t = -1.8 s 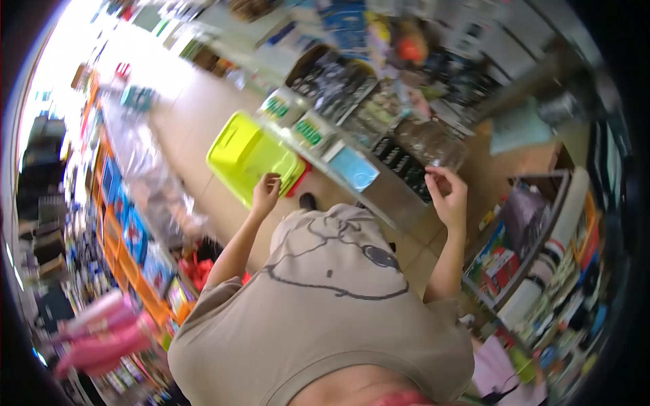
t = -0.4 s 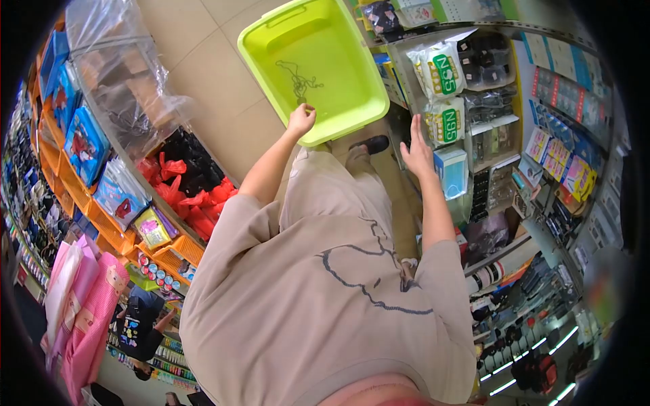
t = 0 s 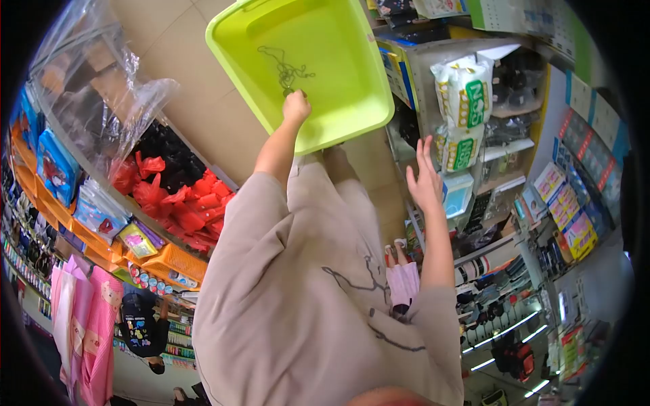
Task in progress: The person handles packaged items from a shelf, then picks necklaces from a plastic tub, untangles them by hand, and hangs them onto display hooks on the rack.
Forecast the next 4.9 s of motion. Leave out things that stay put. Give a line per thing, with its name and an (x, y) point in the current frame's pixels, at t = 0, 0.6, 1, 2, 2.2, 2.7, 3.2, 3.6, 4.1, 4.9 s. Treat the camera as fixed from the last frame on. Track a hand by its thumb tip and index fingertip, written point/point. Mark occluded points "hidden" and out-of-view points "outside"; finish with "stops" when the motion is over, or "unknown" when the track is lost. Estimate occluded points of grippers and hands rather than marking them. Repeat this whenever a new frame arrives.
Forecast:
thin silver chain necklace: (298, 73) (291, 75) (297, 81) (372, 288) (365, 347) (359, 398) (389, 400) (403, 389) (443, 398) (455, 405)
left hand: (305, 101)/(303, 95) (305, 81)/(304, 77) (316, 95)/(308, 92) (366, 301)/(383, 294) (362, 382)/(362, 369) outside outside (390, 333)/(410, 322) (381, 339)/(393, 327) (302, 133)/(301, 118)
right hand: (412, 170)/(423, 140) (403, 160)/(418, 130) (404, 165)/(418, 133) (373, 286)/(375, 270) (363, 339)/(362, 326) (398, 389)/(400, 385) (409, 405)/(409, 397) outside outside outside/(480, 403)

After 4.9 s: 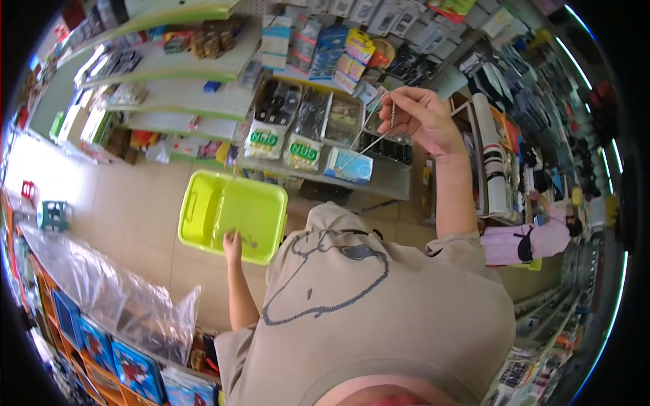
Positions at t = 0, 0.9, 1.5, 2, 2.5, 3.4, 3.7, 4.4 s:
thin silver chain necklace: (368, 137) (470, 94) (461, 62) (461, 61) hidden hidden hidden hidden
silver chain necklace with round pendant: (247, 241) (247, 241) (247, 241) (247, 241) (247, 241) (247, 241) (247, 241) (233, 237)
left hand: (238, 232)/(234, 228) (256, 222)/(253, 220) (281, 251)/(281, 251) (283, 252)/(284, 254) (289, 271)/(284, 268) (274, 268)/(270, 267) (262, 250)/(260, 248) (230, 232)/(229, 235)
right hand: (400, 95)/(385, 101) (488, 65)/(496, 72) (474, 45)/(484, 50) (474, 44)/(479, 47) (463, 60)/(473, 65) (307, 191)/(298, 174) (302, 192)/(292, 173) (294, 195)/(284, 173)

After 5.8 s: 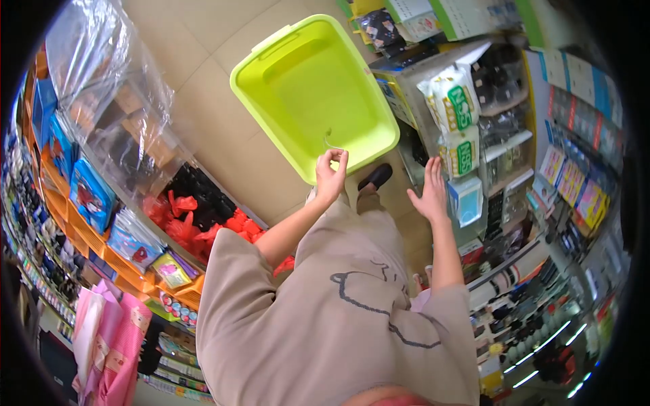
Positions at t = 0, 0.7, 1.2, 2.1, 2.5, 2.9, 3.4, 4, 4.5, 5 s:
silver chain necklace with round pendant: (329, 142) (431, 246) (461, 291) (508, 313) (513, 296) (513, 306) (509, 322) (514, 320) (555, 323) (568, 306)
left hand: (346, 154)/(341, 155) (469, 321)/(462, 268) unknown
right hand: (412, 190)/(434, 157) (391, 216)/(410, 176) (431, 274)/(432, 261) (488, 315)/(503, 313) (478, 302)/(491, 299) (491, 310)/(508, 303) (508, 349)/(514, 344) (522, 343)/(523, 343) (565, 340)/(567, 337) (577, 322)/(579, 317)

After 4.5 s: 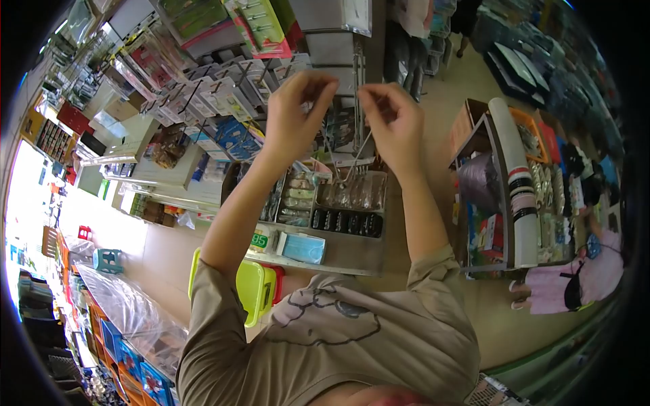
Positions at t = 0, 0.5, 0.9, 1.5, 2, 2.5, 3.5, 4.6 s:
silver chain necklace with round pendant: (347, 147) (363, 114) (361, 123) hidden hidden hidden hidden hidden
left hand: (331, 87)/(327, 82) (350, 68)/(346, 66) (354, 74)/(347, 67) (254, 288)/(250, 281) (261, 325)/(258, 327) (280, 263)/(276, 263) (230, 305)/(231, 307) (230, 308)/(232, 310)
right hand: (363, 97)/(364, 93) (368, 71)/(368, 69) (366, 74)/(367, 71) (396, 224)/(398, 224) (382, 315)/(383, 318) (384, 287)/(381, 291) (326, 313)/(329, 312) (326, 339)/(332, 337)

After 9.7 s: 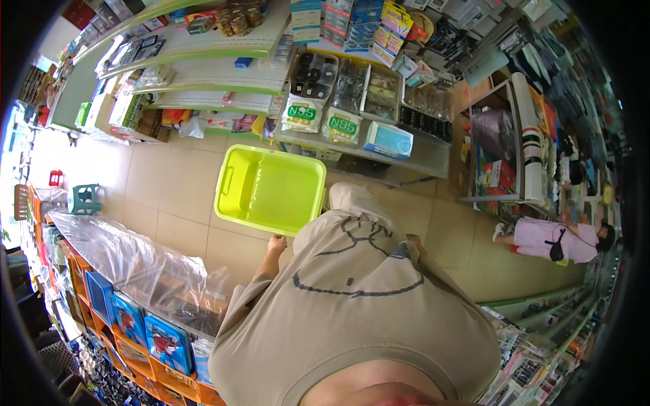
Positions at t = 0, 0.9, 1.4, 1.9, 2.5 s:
left hand: (284, 236)/(283, 237) (284, 238)/(283, 239) (290, 234)/(288, 236) (310, 216)/(305, 217) (330, 216)/(323, 218)
right hand: (399, 237)/(401, 234) (395, 232)/(396, 235) (409, 222)/(406, 223) (420, 203)/(423, 200) (419, 182)/(420, 184)

